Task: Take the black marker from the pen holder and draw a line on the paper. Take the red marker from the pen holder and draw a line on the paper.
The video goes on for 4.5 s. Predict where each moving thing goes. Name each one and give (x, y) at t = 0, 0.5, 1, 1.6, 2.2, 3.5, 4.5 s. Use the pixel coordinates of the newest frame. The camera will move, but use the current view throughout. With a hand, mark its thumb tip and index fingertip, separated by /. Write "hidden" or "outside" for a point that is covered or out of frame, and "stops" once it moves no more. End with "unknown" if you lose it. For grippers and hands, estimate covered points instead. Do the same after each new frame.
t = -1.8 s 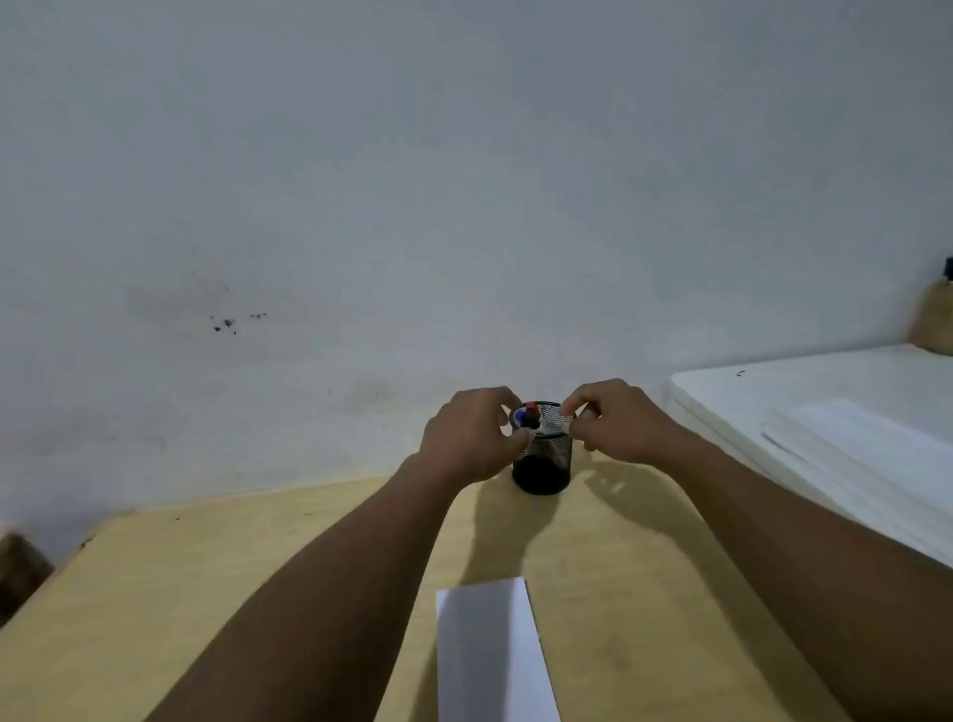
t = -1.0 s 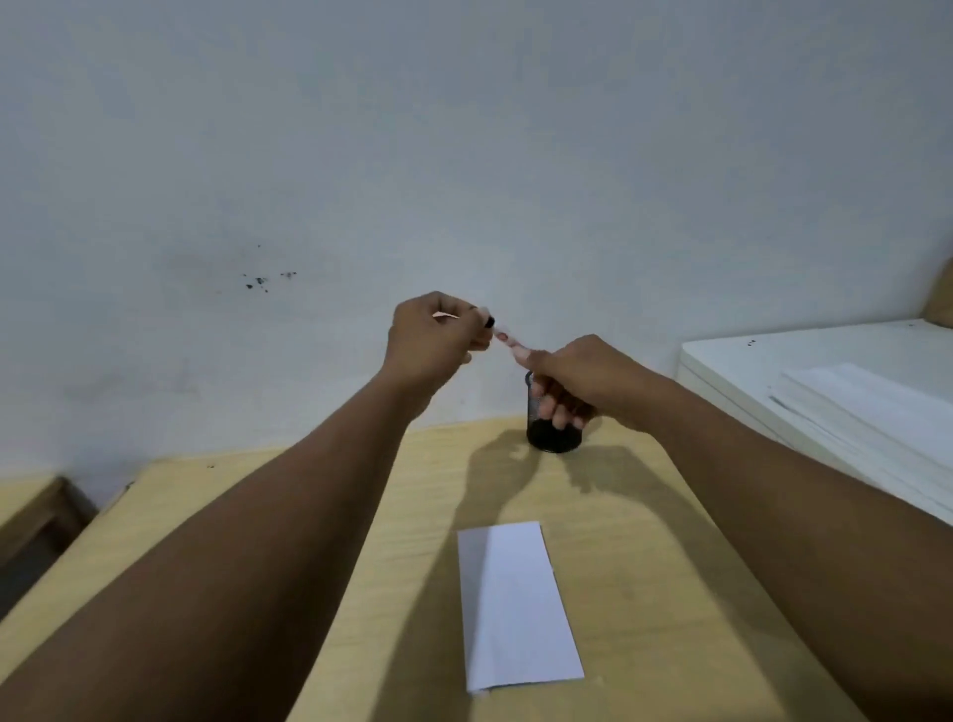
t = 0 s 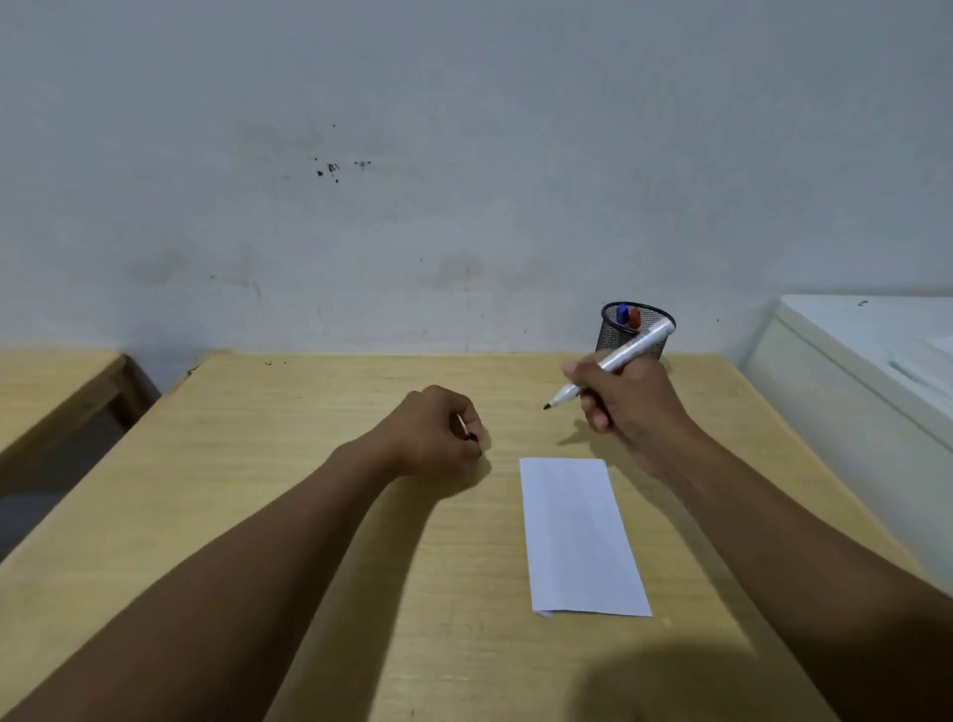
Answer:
black marker: (610, 362) (595, 427) (581, 433) (635, 342) (636, 303) (639, 322) (639, 322)
red marker: (634, 319) (634, 319) (634, 319) (634, 319) hidden (636, 325) (539, 317)
black marker cap: (490, 402) (485, 456) (485, 456) (508, 381) (561, 313) (641, 320) (641, 320)
red marker cap: (634, 317) (634, 317) (634, 317) (634, 317) hidden hidden (476, 334)
left hand: (473, 449)/(479, 447) (545, 506)/(504, 438) (545, 512)/(505, 437) (507, 380)/(503, 383) (562, 305)/(559, 314) (642, 323)/(636, 314) (475, 319)/(481, 343)
right hand: (567, 368)/(577, 378) (541, 432)/(548, 443) (529, 450)/(539, 455) (601, 337)/(586, 340) (611, 292)/(601, 307) (685, 330)/(679, 339) (542, 303)/(536, 312)

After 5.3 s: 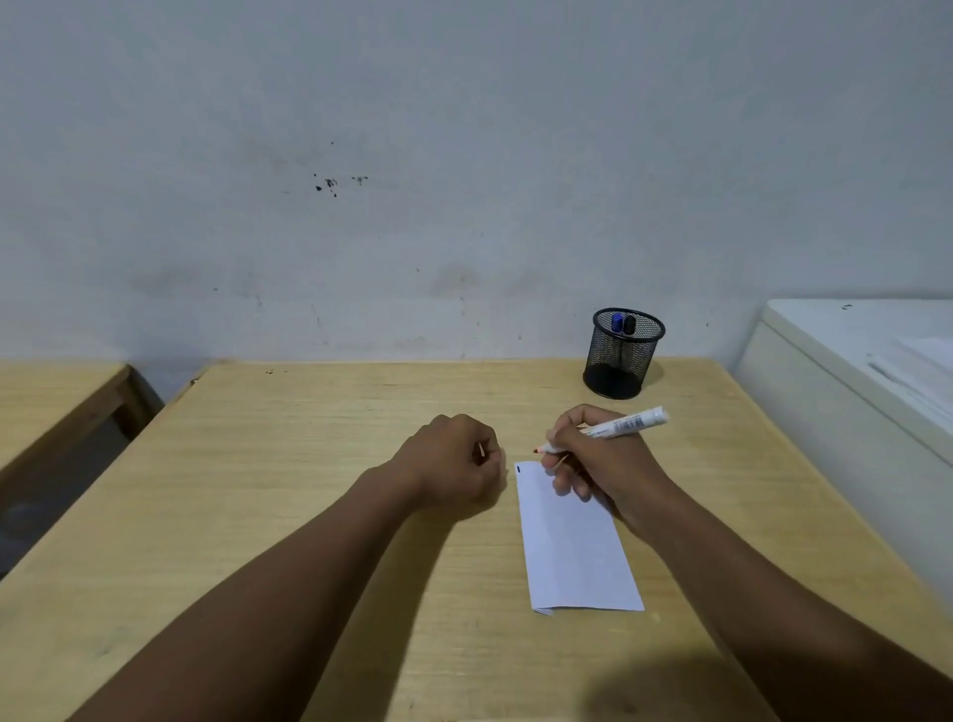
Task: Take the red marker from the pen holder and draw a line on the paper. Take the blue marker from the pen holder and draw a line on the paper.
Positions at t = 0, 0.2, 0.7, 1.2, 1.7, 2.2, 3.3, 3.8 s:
red marker: (603, 430) (595, 435) (585, 441) (584, 442) (617, 339) (614, 326) (612, 304) (619, 303)
red marker cap: (488, 413) (492, 432) (503, 477) (503, 475) (502, 352) (542, 335) (612, 302) (620, 302)
left hand: (496, 458)/(493, 474) (501, 454)/(495, 466) (537, 503)/(503, 460) (535, 500)/(503, 461) (497, 354)/(494, 361) (539, 332)/(539, 341) (611, 311)/(617, 295) (626, 317)/(632, 302)
right hand: (552, 440)/(555, 443) (544, 434)/(554, 446) (533, 440)/(546, 453) (536, 448)/(547, 457) (589, 335)/(575, 337) (573, 321)/(566, 334) (653, 318)/(661, 327) (662, 320)/(664, 328)

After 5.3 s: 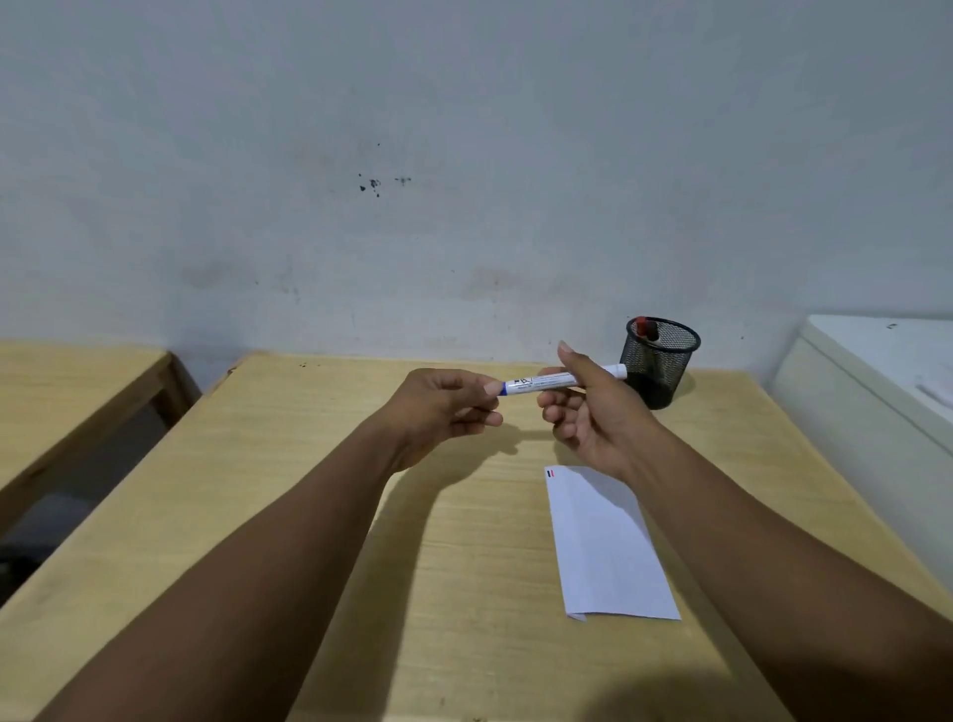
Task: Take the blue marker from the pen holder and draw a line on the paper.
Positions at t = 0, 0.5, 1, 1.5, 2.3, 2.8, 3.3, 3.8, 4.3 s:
blue marker: (560, 381) (640, 384) (618, 447) (625, 453) (661, 355) (689, 284) (698, 284) (689, 271) (661, 310)
blue marker cap: (499, 389) (475, 425) (513, 460) (519, 458) (514, 395) (599, 295) (616, 291) (618, 274) (634, 276)
left hand: (497, 388)/(499, 393) (476, 440)/(480, 440) (556, 487)/(526, 459) (573, 513)/(530, 455) (529, 410)/(525, 409) (598, 291)/(598, 302) (616, 287)/(617, 296) (623, 269)/(614, 282) (651, 281)/(638, 284)
right hand: (552, 349)/(539, 376) (617, 371)/(616, 382) (578, 429)/(589, 451) (568, 448)/(587, 463) (615, 341)/(615, 352) (656, 277)/(643, 287) (662, 277)/(649, 290) (665, 246)/(654, 305) (723, 292)/(735, 330)

